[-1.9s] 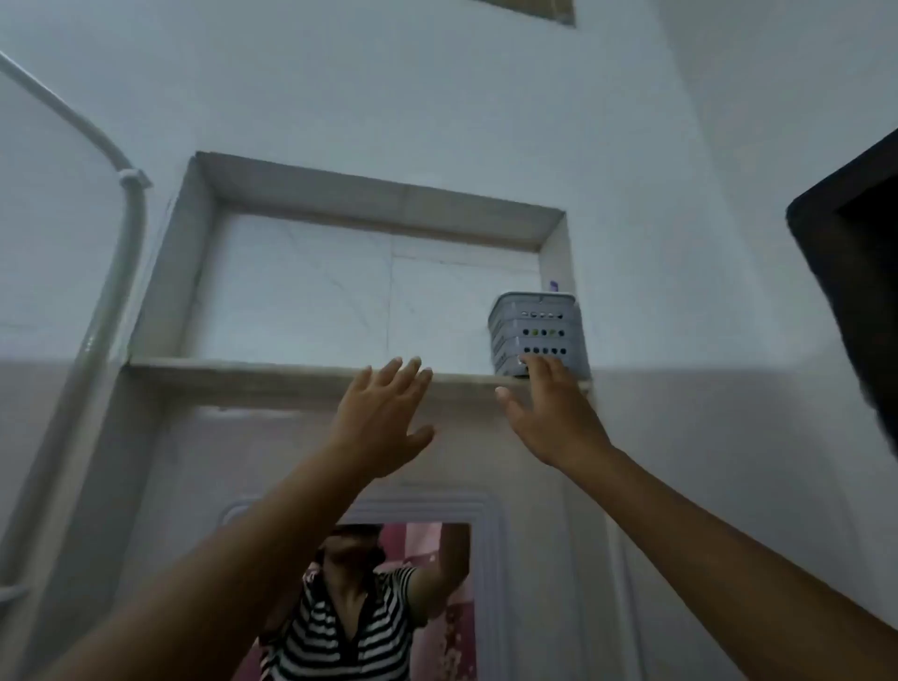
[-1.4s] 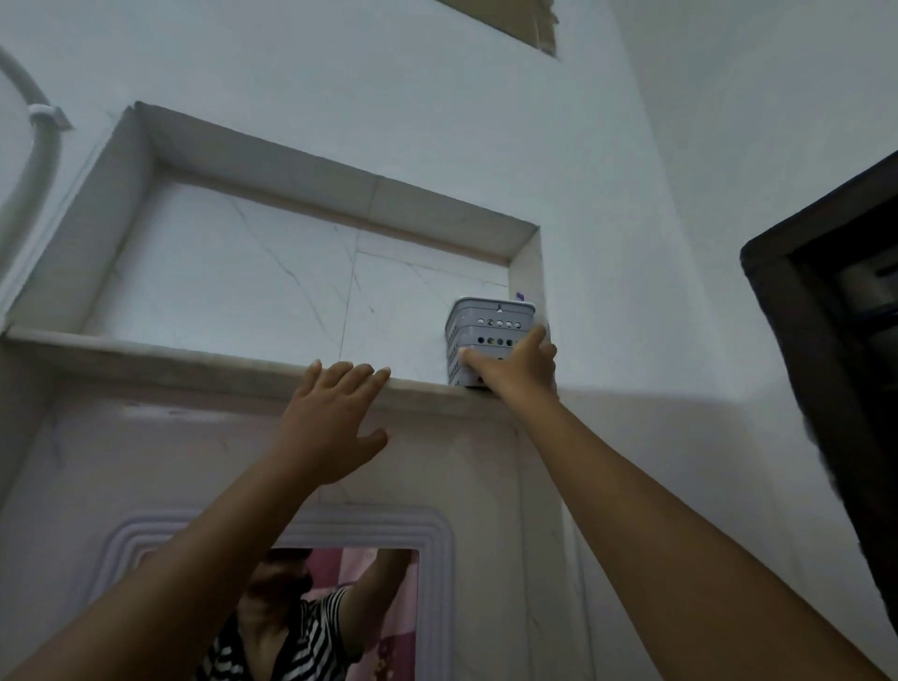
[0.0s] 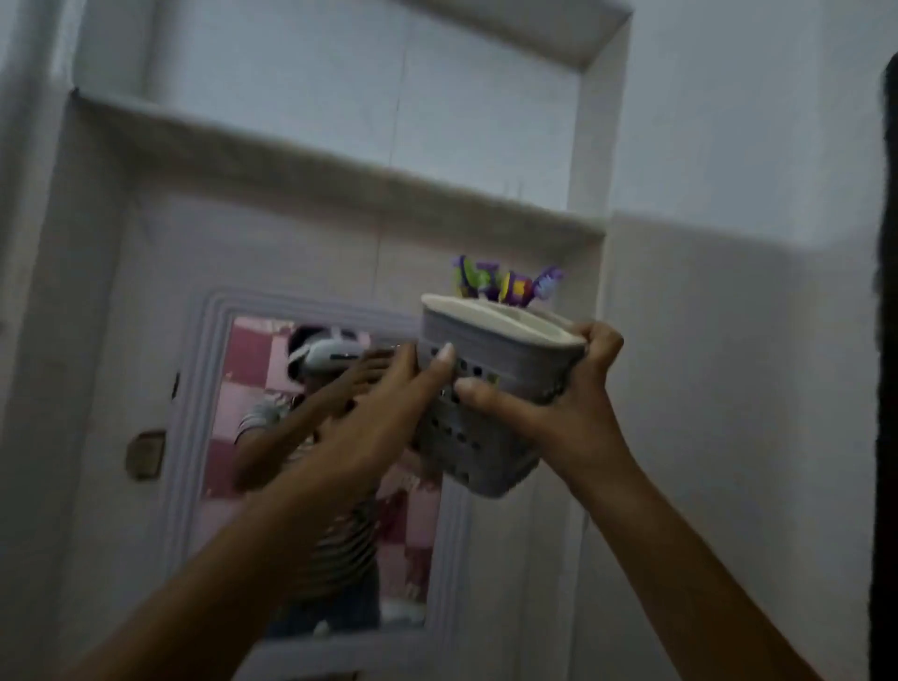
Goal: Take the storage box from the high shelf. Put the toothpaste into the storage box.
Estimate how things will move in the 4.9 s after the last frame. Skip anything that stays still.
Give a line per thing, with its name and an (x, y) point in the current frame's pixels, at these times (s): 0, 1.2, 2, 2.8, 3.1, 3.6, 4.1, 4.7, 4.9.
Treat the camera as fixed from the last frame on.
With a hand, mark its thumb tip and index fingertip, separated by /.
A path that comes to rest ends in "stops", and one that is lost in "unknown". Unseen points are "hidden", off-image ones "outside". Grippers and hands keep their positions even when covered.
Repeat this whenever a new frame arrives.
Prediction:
gray perforated storage box: (494, 393) outside outside outside outside outside outside outside outside
left hand: (449, 347)/(466, 341) outside outside outside outside outside outside outside outside
right hand: (461, 404)/(557, 340) outside outside outside outside outside outside outside outside

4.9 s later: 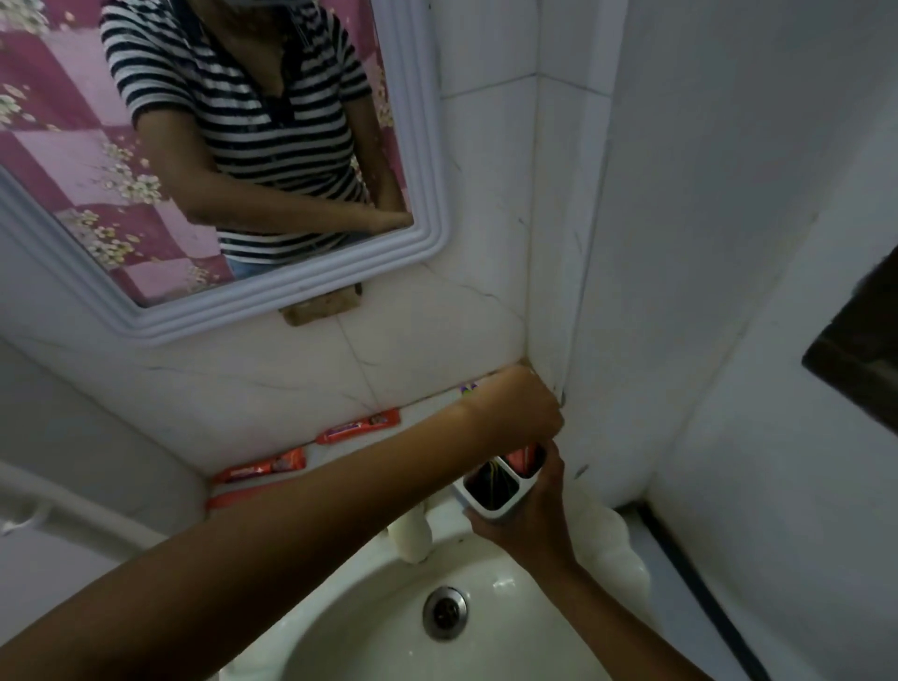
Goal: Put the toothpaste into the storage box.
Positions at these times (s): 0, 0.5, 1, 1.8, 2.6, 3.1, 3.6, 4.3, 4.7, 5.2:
large red toothpaste tube: (522, 458) (518, 443) (502, 429) (503, 441) (503, 448) (503, 448) (500, 447) (498, 448) (500, 446) (526, 444)
small red toothpaste tube: (358, 427) (367, 437) (372, 443) (449, 441) (453, 453) (452, 455) (452, 452) (451, 453) (452, 451) hidden
slim red and blue toothpaste tube: (308, 542) (308, 542) (308, 542) hidden (333, 440) (445, 438) (455, 441) (456, 441) (456, 441) hidden
medium red toothpaste tube: (239, 496) (239, 496) (239, 496) (239, 496) (239, 496) (239, 496) (239, 496) (255, 489) (321, 391) (467, 435)
left hand: (520, 418)/(522, 433) (460, 398)/(466, 387) (376, 445)/(370, 429) (445, 436)/(447, 424) (348, 444)/(342, 442) (444, 442)/(442, 423) (445, 412)/(453, 403) (296, 476)/(292, 455) (419, 388)/(406, 370) (516, 444)/(511, 422)

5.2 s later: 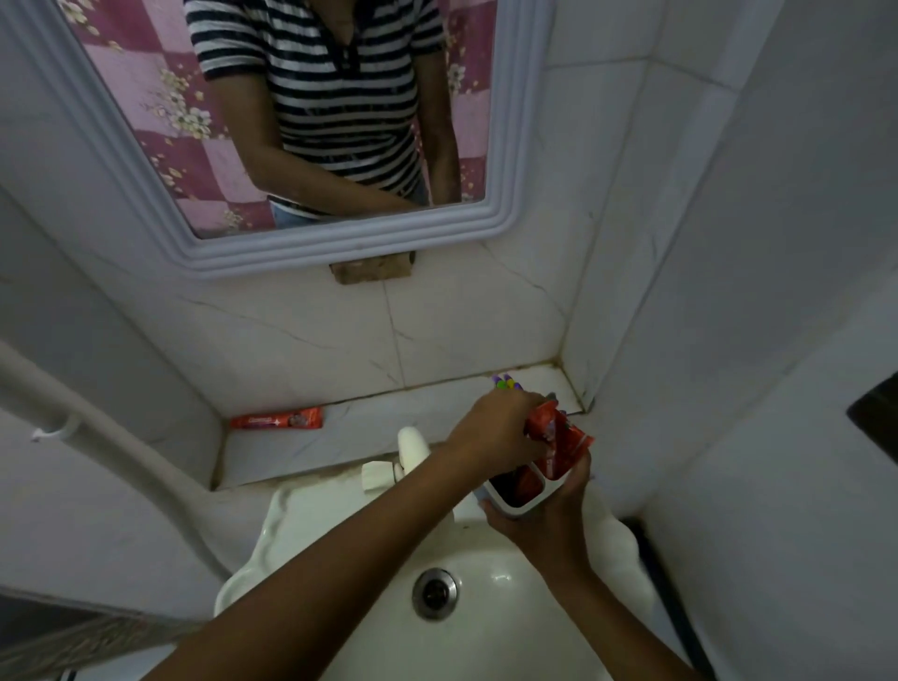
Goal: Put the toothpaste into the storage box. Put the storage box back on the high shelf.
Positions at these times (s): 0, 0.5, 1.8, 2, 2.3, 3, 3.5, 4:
gray perforated storage box: (530, 477) (517, 467) (514, 464) (513, 463) (528, 465) (559, 235) hidden hidden
large red toothpaste tube: (574, 447) (575, 445) (558, 450) (559, 447) (559, 438) (662, 107) hidden hidden
medium red toothpaste tube: (546, 428) (564, 447) (543, 436) (546, 437) (550, 432) hidden hidden hidden
medium red printed toothpaste tube: (278, 420) (278, 420) (384, 358) (481, 408) (518, 482) (562, 138) hidden hidden
left hand: (548, 443)/(544, 421) (554, 456)/(540, 445) (397, 354)/(390, 340) (493, 393)/(491, 372) (508, 470)/(503, 448) (511, 202)/(492, 106) unknown
right hand: (475, 500)/(561, 433) (472, 512)/(563, 425) (480, 516)/(568, 431) (477, 514)/(565, 430) (476, 503)/(567, 426) (498, 267)/(667, 120) unknown

